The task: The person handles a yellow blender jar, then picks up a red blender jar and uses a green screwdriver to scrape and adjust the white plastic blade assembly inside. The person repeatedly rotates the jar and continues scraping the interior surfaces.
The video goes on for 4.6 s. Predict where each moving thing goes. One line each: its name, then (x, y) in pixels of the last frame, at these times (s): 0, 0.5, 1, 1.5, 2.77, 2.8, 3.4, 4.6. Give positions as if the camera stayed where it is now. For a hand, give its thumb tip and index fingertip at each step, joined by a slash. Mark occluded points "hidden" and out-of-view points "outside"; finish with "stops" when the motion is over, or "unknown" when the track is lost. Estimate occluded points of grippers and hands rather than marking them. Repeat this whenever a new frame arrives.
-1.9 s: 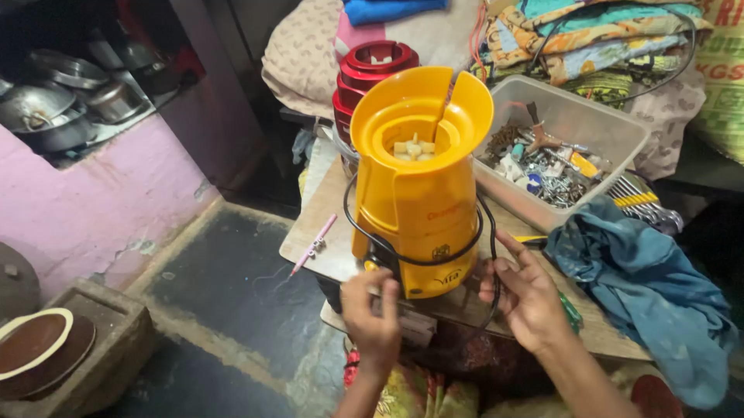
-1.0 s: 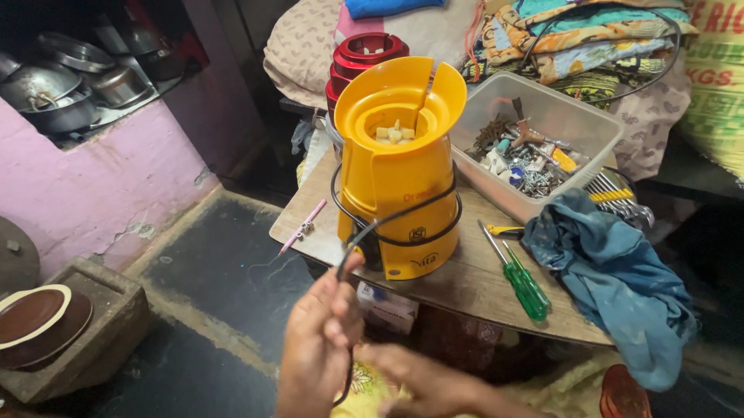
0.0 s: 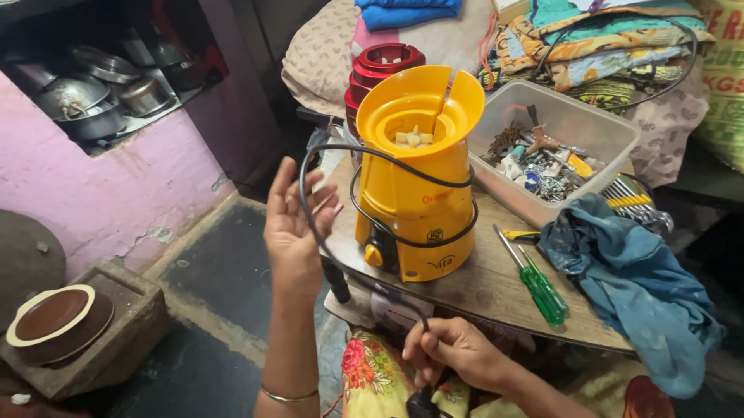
black power cord with plug: (389, 159) (392, 202) (423, 194) (428, 210) (454, 217) (454, 217) (446, 224) (452, 219)
left hand: (332, 212)/(294, 166) (307, 191)/(304, 185) (363, 118)/(359, 116) (362, 201)/(362, 187) (434, 251)/(442, 240) (434, 251)/(442, 241) (429, 240)/(434, 245) (438, 252)/(440, 259)
right hand: (427, 339)/(411, 358) (521, 284)/(492, 282) (523, 77)/(511, 65) (497, 219)/(494, 195) (447, 228)/(469, 196) (446, 228)/(470, 197) (461, 231)/(465, 210) (460, 232)/(462, 199)

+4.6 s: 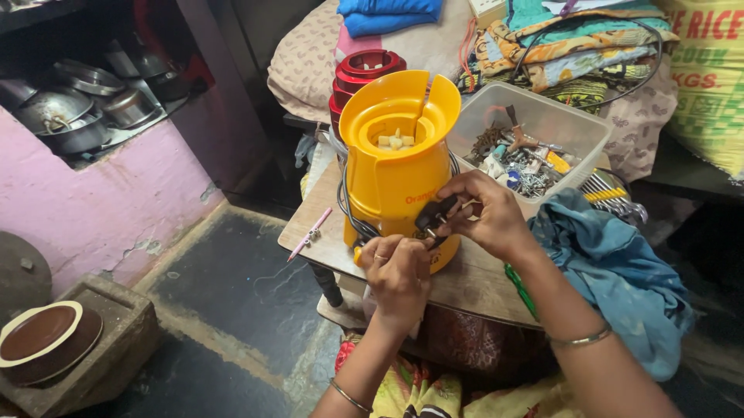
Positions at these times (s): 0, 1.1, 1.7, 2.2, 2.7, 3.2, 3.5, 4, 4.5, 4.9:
black power cord with plug: (434, 216) (438, 227) (432, 227) (422, 227) (430, 221) (434, 233) (433, 239) (430, 240) (408, 250) (408, 250)
left hand: (422, 247)/(423, 253) (430, 248)/(442, 211) (424, 239)/(434, 201) (428, 245)/(400, 206) (420, 238)/(404, 213) (414, 245)/(407, 206) (406, 244)/(406, 228) (372, 223)/(348, 190) (367, 224)/(344, 193) (360, 234)/(336, 226)
right hand: (442, 228)/(442, 196) (449, 221)/(446, 205) (448, 228)/(439, 200) (449, 223)/(439, 208) (452, 232)/(445, 207) (454, 242)/(436, 222) (453, 258)/(441, 227) (450, 253)/(453, 214) (467, 244)/(451, 210) (407, 169)/(424, 116)

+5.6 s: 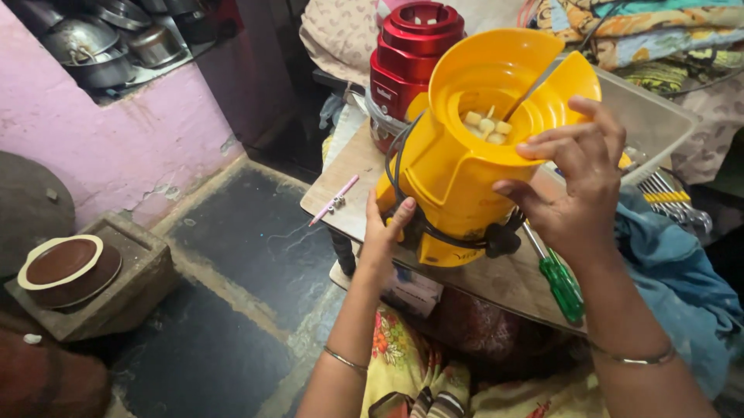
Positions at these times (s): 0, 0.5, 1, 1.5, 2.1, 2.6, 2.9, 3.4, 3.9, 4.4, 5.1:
yellow blender base: (477, 157) (478, 170) (472, 182) (458, 201) (436, 230) (385, 340) (361, 402) (328, 404) outside outside outside
left hand: (407, 206)/(379, 187) (393, 201)/(381, 190) (370, 223)/(388, 214) (369, 243)/(394, 234) (351, 264)/(385, 251) (354, 341)/(372, 327) (339, 411)/(348, 387) (287, 406)/(291, 387) outside/(309, 398) outside/(293, 417) outside
right hand: (488, 184)/(524, 156) (542, 165)/(536, 177) (558, 170)/(549, 114) (537, 133)/(514, 127) (510, 170)/(507, 162) (437, 285)/(452, 277) (404, 353)/(417, 345) (385, 328)/(398, 321) (367, 342)/(372, 331) (354, 374)/(339, 333) (332, 371)/(315, 346)

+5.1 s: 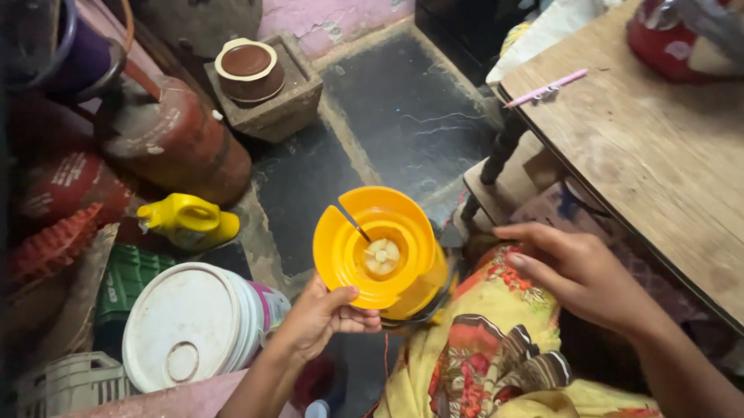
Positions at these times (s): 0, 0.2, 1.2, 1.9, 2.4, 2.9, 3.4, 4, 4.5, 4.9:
yellow blender base: (381, 255) (362, 268) (334, 277) (351, 263) (374, 232) hidden hidden hidden hidden hidden
red blender base: (688, 37) (688, 37) (688, 37) (688, 37) (688, 37) outside outside outside outside (714, 60)
left hand: (353, 288)/(360, 272) (345, 291)/(335, 263) (336, 285)/(332, 283) (355, 270)/(347, 278) (577, 132)/(581, 76) (681, 126)/(673, 54) outside/(703, 38) (710, 44)/(639, 36) (660, 34)/(628, 27) (658, 23)/(632, 19)
right hand: (513, 260)/(498, 229) (525, 279)/(512, 253) (567, 296)/(563, 275) (548, 263)/(537, 239) (643, 147)/(639, 105) outside outside outside outside outside

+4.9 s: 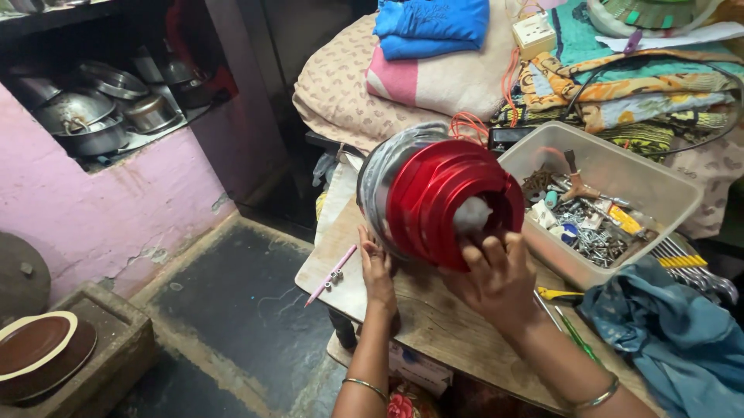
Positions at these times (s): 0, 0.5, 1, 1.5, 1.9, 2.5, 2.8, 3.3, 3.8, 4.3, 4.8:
red blender base: (439, 200) (433, 222) (426, 219) (433, 222) (457, 237) (459, 254) (476, 290) (468, 287) (467, 244) (463, 235) (477, 251)
left hand: (363, 244)/(358, 226) (357, 247)/(367, 230) (351, 247)/(364, 226) (355, 245)/(374, 237) (367, 248)/(375, 240) (373, 266)/(391, 256) (377, 318)/(404, 311) (373, 316)/(347, 269) (407, 236)/(409, 191) (406, 213)/(408, 183) (418, 243)/(417, 200)
right hand: (444, 267)/(465, 243) (458, 309)/(453, 283) (452, 305)/(442, 276) (445, 305)/(443, 278) (461, 324)/(460, 286) (487, 347)/(476, 308) (509, 387)/(500, 346) (492, 379)/(481, 335) (490, 332)/(484, 287) (514, 296)/(501, 283) (542, 308)/(535, 292)

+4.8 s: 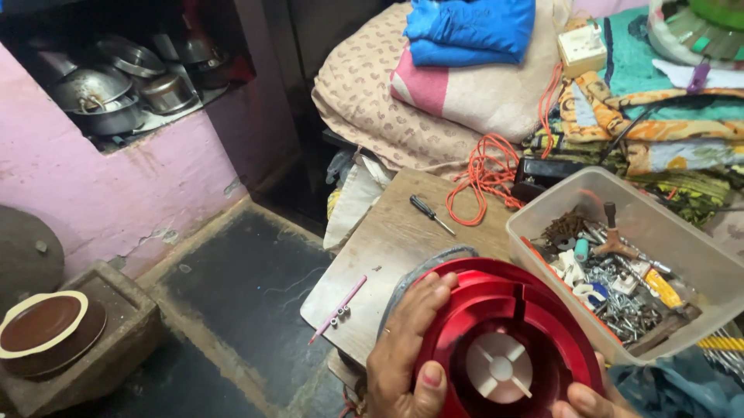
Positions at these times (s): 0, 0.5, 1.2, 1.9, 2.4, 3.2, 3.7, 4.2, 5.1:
red blender base: (502, 343) (500, 346) (527, 415) (517, 389) (509, 395) (501, 403) (499, 411) outside outside
thin green screwdriver: hidden hidden hidden outside (607, 398) (584, 382) (587, 416) (588, 394) (639, 398)
left hand: (438, 363)/(438, 286) (437, 383)/(440, 298) outside/(449, 319) (460, 411)/(438, 300) (457, 411)/(438, 306) outside/(437, 314) outside/(436, 319) outside/(441, 323) outside/(436, 319)
right hand: (564, 386)/(559, 372) (566, 368)/(559, 339) outside outside/(609, 405) outside/(625, 396) outside outside/(608, 408) (605, 415)/(625, 399) outside/(689, 405)

